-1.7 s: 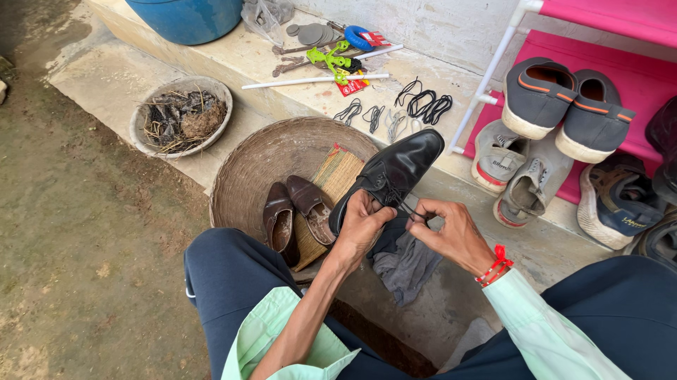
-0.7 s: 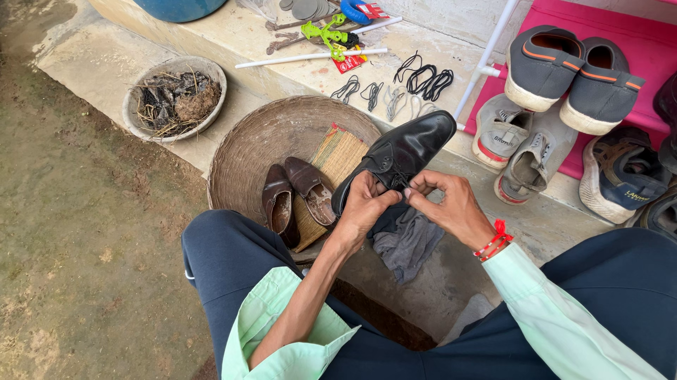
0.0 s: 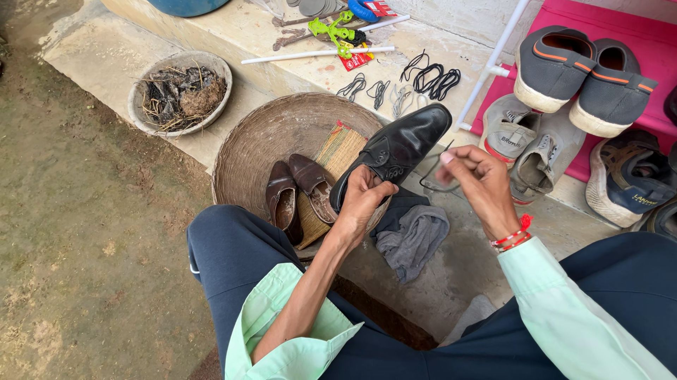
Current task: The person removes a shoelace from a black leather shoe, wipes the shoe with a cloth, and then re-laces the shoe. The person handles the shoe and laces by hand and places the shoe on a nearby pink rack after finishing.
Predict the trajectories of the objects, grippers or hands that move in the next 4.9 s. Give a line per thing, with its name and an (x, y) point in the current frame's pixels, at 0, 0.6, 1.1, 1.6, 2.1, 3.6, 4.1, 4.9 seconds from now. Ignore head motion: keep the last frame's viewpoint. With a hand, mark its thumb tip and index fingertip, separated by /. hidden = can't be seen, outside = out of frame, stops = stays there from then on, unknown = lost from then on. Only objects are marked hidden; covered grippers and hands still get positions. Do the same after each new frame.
black leather shoe: (397, 151) (405, 176) (403, 174) (403, 176) stops
black shoelace: (432, 177) (405, 184) (408, 181) (409, 182) (409, 188) (407, 197) stops
left hand: (394, 188)/(395, 157) (391, 172)/(391, 192) (385, 172)/(385, 189) (390, 175)/(384, 195) (393, 179)/(385, 198) (396, 180)/(390, 198) (396, 180)/(392, 194) (396, 181)/(389, 199)
right hand: (444, 161)/(444, 155) (417, 183)/(418, 176) (426, 183)/(428, 183) (426, 183)/(429, 181) (424, 178)/(426, 174) (414, 186)/(416, 177) (418, 186)/(416, 168) (423, 181)/(424, 173)

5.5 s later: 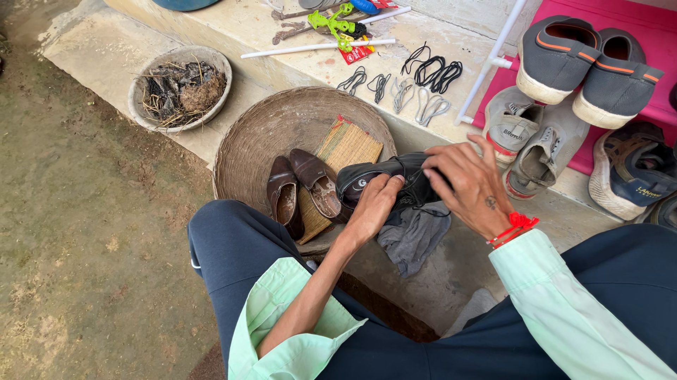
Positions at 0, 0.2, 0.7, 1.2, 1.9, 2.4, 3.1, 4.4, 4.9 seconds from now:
black shoelace: (418, 198) (418, 196) (418, 200) (419, 199) (428, 188) (425, 185) (422, 189) (404, 197) (413, 213)
left hand: (399, 176)/(392, 195) (398, 176)/(390, 195) (398, 176)/(390, 197) (399, 177)/(390, 198) (390, 172)/(391, 190) (389, 170)/(385, 191) (386, 173)/(392, 179) (393, 177)/(400, 186) (388, 170)/(395, 177)
right hand: (430, 174)/(429, 166) (435, 166)/(437, 152) (431, 170)/(432, 166) (444, 156)/(445, 154) (464, 142)/(467, 137) (454, 149)/(459, 145) (451, 153)/(454, 149) (407, 190)/(412, 184) (418, 191)/(425, 187)

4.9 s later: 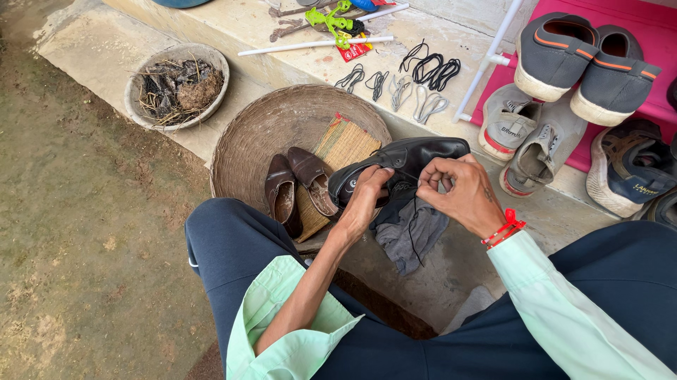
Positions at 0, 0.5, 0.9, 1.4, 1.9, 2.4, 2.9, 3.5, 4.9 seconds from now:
black shoelace: (413, 211) (411, 209) (411, 196) (411, 201) (408, 208) (408, 202) (411, 211) (413, 216) (411, 217)
left hand: (387, 168)/(394, 175) (397, 173)/(400, 183) (389, 168)/(396, 174) (395, 173)/(403, 179) (394, 172)/(402, 178) (384, 165)/(393, 163) (393, 170)/(403, 177) (406, 170)/(413, 179) (400, 163)/(396, 198)
right hand: (417, 189)/(424, 185) (416, 186)/(421, 185) (421, 189)/(432, 189) (408, 185)/(414, 177) (411, 191)/(416, 184) (417, 198)/(432, 198) (408, 180)/(420, 174) (410, 184)/(415, 174) (408, 190)/(413, 187)

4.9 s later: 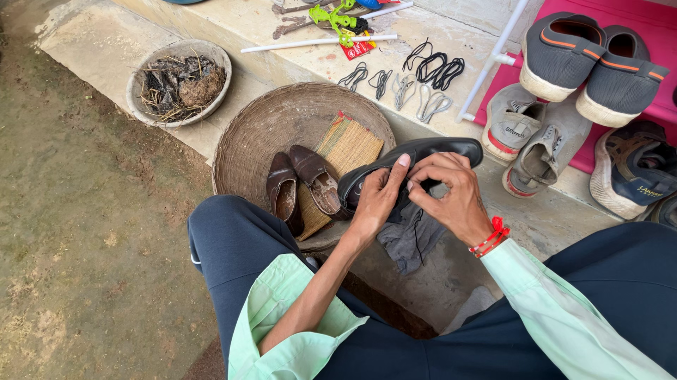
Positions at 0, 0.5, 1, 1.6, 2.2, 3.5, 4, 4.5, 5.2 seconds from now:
black leather shoe: (410, 158) (402, 164) (401, 164) (400, 163) (396, 157) (404, 151) stops
black shoelace: (415, 214) (409, 212) (451, 155) (444, 162) (399, 187) (402, 182) stops
left hand: (404, 160)/(399, 195) (379, 149)/(396, 181) (375, 147)/(390, 179) (375, 149)/(387, 180) (371, 146)/(386, 172) (398, 178)/(394, 167) (400, 178)/(397, 167) (398, 176)/(390, 171) (402, 179)/(399, 167)
right hand: (411, 188)/(416, 185) (406, 188)/(411, 186) (493, 124)/(485, 129) (488, 127)/(481, 132) (401, 198)/(407, 197) (407, 204)/(407, 201) (408, 187)/(413, 186) (400, 206)/(408, 202) (413, 186)/(414, 184)

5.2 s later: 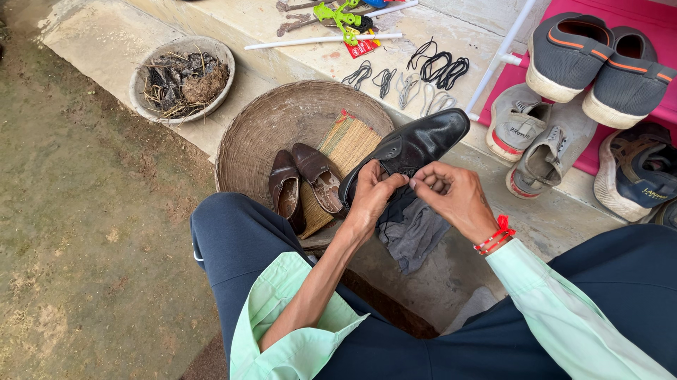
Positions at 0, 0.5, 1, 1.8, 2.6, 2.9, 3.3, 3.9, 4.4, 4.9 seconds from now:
black shoelace: (408, 182) (404, 182) (419, 175) (407, 185) (407, 183) (379, 237) (385, 250) (389, 241) (382, 250) (416, 220)
left hand: (404, 178)/(401, 166) (399, 175)/(392, 172) (398, 173)/(382, 177) (401, 176)/(392, 174) (403, 174)/(390, 177) (399, 171)/(382, 176) (404, 174)/(386, 178) (397, 170)/(385, 172) (410, 189)/(408, 156) (404, 185)/(400, 152)
right hand: (415, 185)/(416, 183) (406, 198)/(413, 195) (406, 211)/(408, 210) (412, 199)/(411, 198) (412, 193)/(413, 195) (403, 202)/(410, 202) (414, 182)/(415, 186) (413, 194)/(419, 198) (424, 179)/(424, 180) (429, 169)/(425, 176)

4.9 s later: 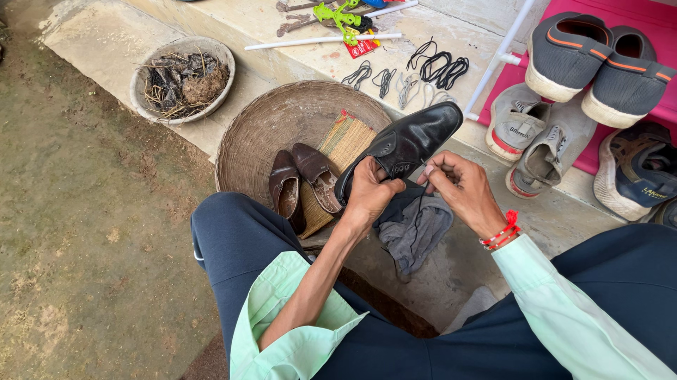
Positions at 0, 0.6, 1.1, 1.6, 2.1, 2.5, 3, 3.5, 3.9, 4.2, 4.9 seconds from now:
black leather shoe: (403, 147) (398, 145) (406, 139) (423, 157) (512, 182) (593, 196) outside outside outside outside outside
black shoelace: (417, 220) (423, 215) (424, 238) (437, 244) (542, 262) (671, 284) outside (660, 280) (662, 256) outside (462, 222)
left hand: (405, 185)/(401, 151) (404, 180)/(396, 156) (408, 168)/(396, 165) (445, 186)/(430, 182) (559, 301)/(553, 205) (605, 322)/(619, 305) outside outside outside (661, 172)/(662, 133) (429, 211)/(442, 207)
right hand: (429, 169)/(426, 175) (430, 168)/(429, 159) (408, 190)/(427, 190) (446, 193)/(462, 195) (547, 200)/(561, 205) outside outside outside outside outside (459, 187)/(453, 172)

